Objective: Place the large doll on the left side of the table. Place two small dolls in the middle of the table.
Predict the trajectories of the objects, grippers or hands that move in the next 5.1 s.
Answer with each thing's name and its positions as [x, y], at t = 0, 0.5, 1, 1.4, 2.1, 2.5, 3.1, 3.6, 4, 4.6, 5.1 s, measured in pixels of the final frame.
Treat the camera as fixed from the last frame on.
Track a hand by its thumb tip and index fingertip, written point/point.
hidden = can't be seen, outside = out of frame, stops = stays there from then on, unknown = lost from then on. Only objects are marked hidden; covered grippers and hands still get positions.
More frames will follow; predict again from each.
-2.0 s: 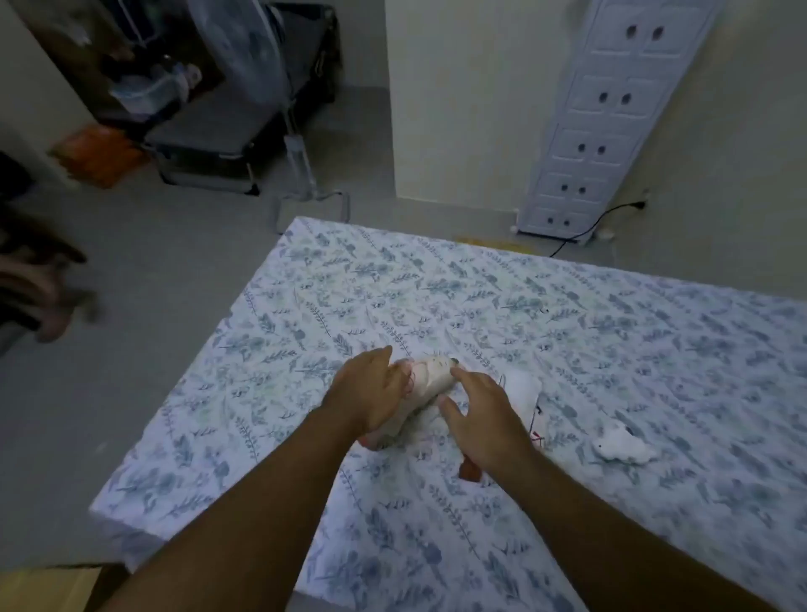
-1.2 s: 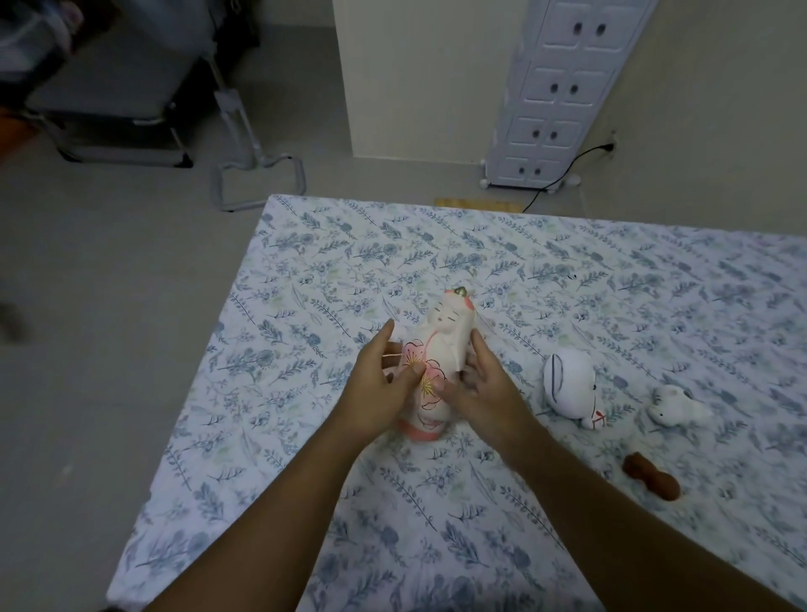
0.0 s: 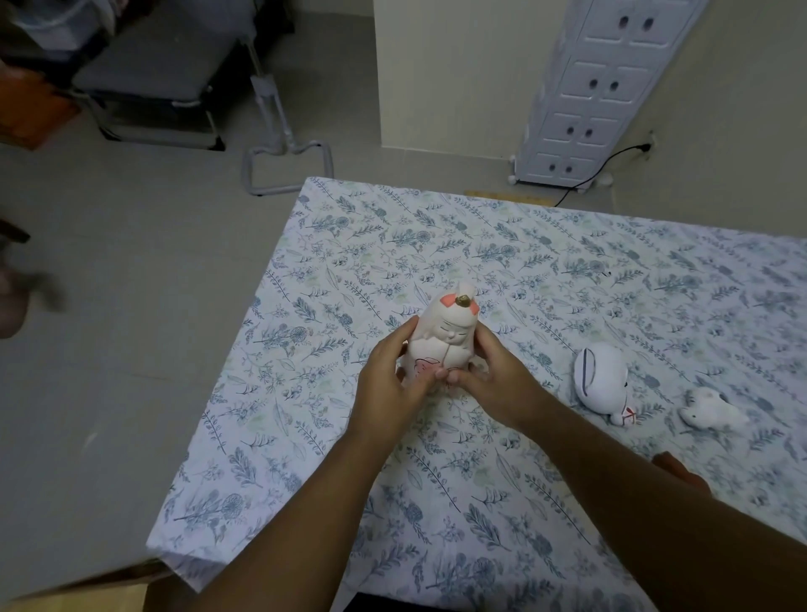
white figurine with purple ribbon: [603, 382] [603, 382] hidden hidden [601, 375] [570, 363] [561, 367] [565, 354] stops
small white figurine: [711, 411] [711, 411] [711, 411] [711, 411] [668, 407] [621, 390] [619, 371] [610, 371] stops
small brown wooden piece: [574, 447] [574, 447] [574, 447] [574, 447] [574, 447] [574, 447] [574, 447] [574, 447] [573, 434] [586, 434] [580, 449]
small brown wooden piece: [681, 471] [681, 471] [681, 471] [681, 471] [681, 471] [681, 471] [681, 471] [681, 471] [672, 471] [646, 460] [618, 461]
left hand: [442, 364]/[425, 314] [450, 366]/[424, 316] [577, 423]/[549, 364] [690, 404]/[663, 348] [646, 405]/[618, 358] [601, 392]/[590, 349] [587, 382]/[571, 325] [599, 378]/[568, 319] [592, 442]/[549, 403] [597, 446]/[593, 427] [582, 467]/[580, 453]
right hand: [448, 379]/[448, 330] [445, 377]/[451, 325] [592, 391]/[597, 342] [698, 418]/[708, 378] [650, 428]/[650, 386] [615, 412]/[605, 373] [606, 382]/[612, 341] [602, 390]/[610, 341] [660, 476]/[665, 439] [644, 463]/[632, 450] [621, 463]/[603, 446]

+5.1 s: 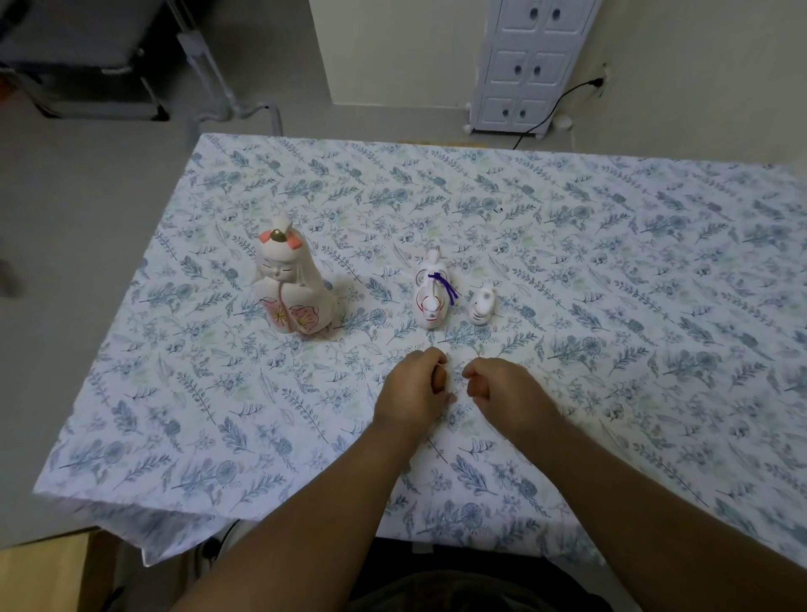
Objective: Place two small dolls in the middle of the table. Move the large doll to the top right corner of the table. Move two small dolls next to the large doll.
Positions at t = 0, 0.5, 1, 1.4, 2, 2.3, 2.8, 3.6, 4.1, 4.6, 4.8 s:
large cream and pink doll: [291, 284] [291, 284] [291, 284] [299, 278] [603, 226] outside outside outside outside stops
white figurine with purple ribbon: [434, 291] [434, 291] [434, 291] [434, 291] [434, 291] [434, 291] [434, 291] [434, 291] [434, 291] [441, 284] [451, 281]
left hand: [441, 394]/[439, 381] [442, 389]/[426, 362] [267, 314]/[231, 271] [288, 289]/[268, 238] [645, 253]/[649, 167] outside outside outside [633, 267]/[601, 231] [461, 300]/[424, 257] [465, 297]/[444, 262]
right hand: [480, 388]/[467, 374] [456, 399]/[462, 356] [297, 334]/[314, 276] [272, 314]/[299, 264] [599, 272]/[664, 189] outside outside outside [628, 298]/[645, 266] [471, 334]/[472, 290] [486, 328]/[488, 300]

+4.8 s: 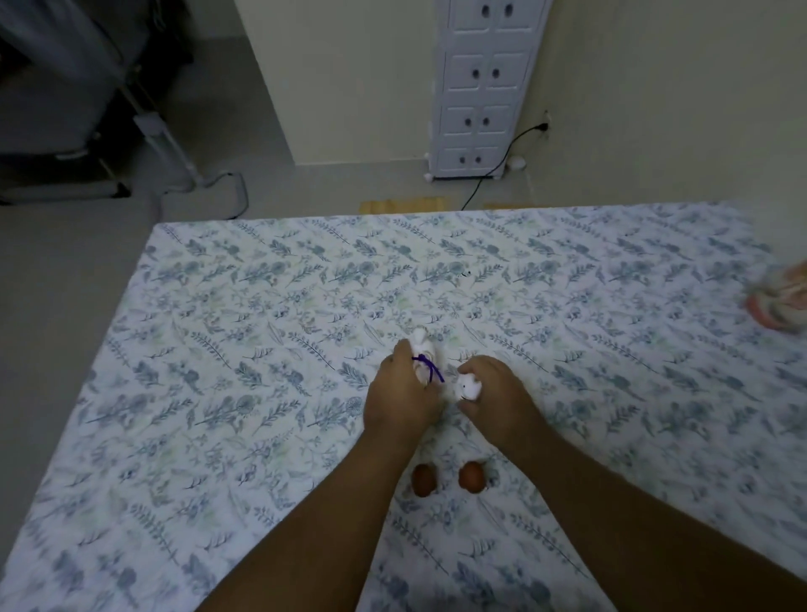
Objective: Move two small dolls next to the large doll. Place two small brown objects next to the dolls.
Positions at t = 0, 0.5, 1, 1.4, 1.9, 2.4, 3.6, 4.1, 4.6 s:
white figurine with purple ribbon: [425, 358] [716, 360] outside stops
small white figurine: [468, 387] [766, 403] outside outside outside outside stops
small brown wooden piece: [425, 478] [425, 478] [425, 478] [425, 478] [425, 478] [425, 478] outside outside outside
small brown wooden piece: [473, 476] hidden hidden hidden hidden hidden outside outside outside
left hand: [441, 380]/[415, 342] [736, 384]/[729, 334] outside outside outside [576, 429]/[547, 373] outside outside outside
right hand: [468, 407]/[466, 375] [751, 418]/[776, 390] outside outside outside [591, 443]/[600, 397] outside outside outside

